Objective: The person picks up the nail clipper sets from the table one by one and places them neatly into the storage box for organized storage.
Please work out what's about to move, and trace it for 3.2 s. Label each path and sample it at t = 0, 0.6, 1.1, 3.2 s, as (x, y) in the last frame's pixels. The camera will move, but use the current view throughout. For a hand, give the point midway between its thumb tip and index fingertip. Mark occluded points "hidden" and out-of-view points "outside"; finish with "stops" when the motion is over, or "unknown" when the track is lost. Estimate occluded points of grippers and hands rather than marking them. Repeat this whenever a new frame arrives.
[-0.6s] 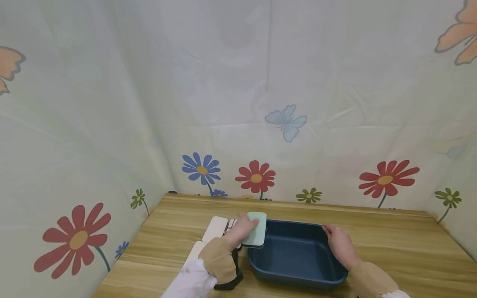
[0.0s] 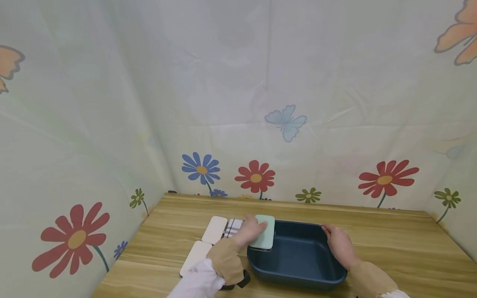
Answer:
mint green nail clipper case: (263, 233) (268, 239) (269, 242) hidden

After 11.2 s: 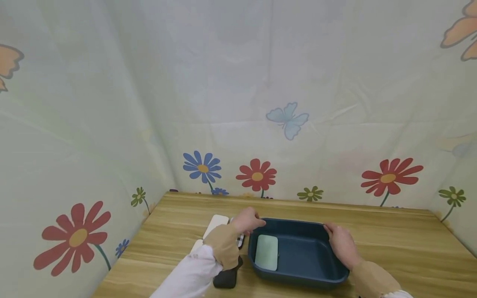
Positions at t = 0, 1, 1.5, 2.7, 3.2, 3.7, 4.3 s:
left hand: (265, 221) (249, 218) (236, 216) (216, 214) (216, 216) (218, 220) (218, 222)

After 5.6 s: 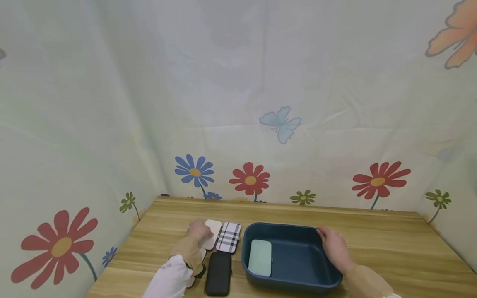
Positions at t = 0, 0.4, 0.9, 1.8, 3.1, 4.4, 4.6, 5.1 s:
small white nail clipper case: (211, 234) (211, 234) (211, 234) (211, 233) (206, 229) (207, 222) stops
left hand: (212, 229) (213, 229) (215, 229) (213, 228) (209, 222) (211, 217) stops

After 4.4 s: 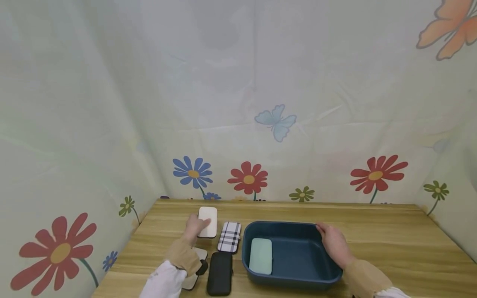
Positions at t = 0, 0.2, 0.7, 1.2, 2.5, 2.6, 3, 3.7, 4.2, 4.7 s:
small white nail clipper case: (207, 223) (208, 222) (210, 220) (211, 219) (218, 217) (218, 217) (222, 216) (231, 215) (236, 215) (241, 216)
left hand: (211, 217) (212, 217) (214, 215) (215, 214) (223, 212) (223, 212) (228, 210) (236, 210) (241, 210) (246, 209)

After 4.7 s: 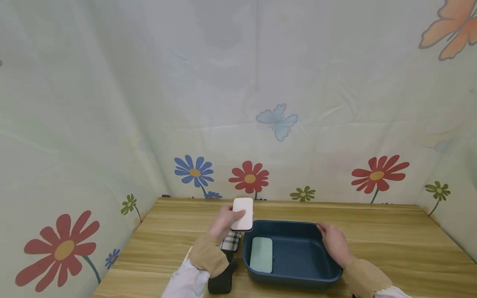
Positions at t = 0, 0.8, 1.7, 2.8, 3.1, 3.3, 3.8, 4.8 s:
small white nail clipper case: (242, 214) (251, 215) (260, 221) (269, 227) (271, 228) (273, 230) (276, 229) (282, 237)
left hand: (247, 208) (256, 208) (265, 215) (273, 221) (274, 223) (277, 224) (282, 225) (285, 230)

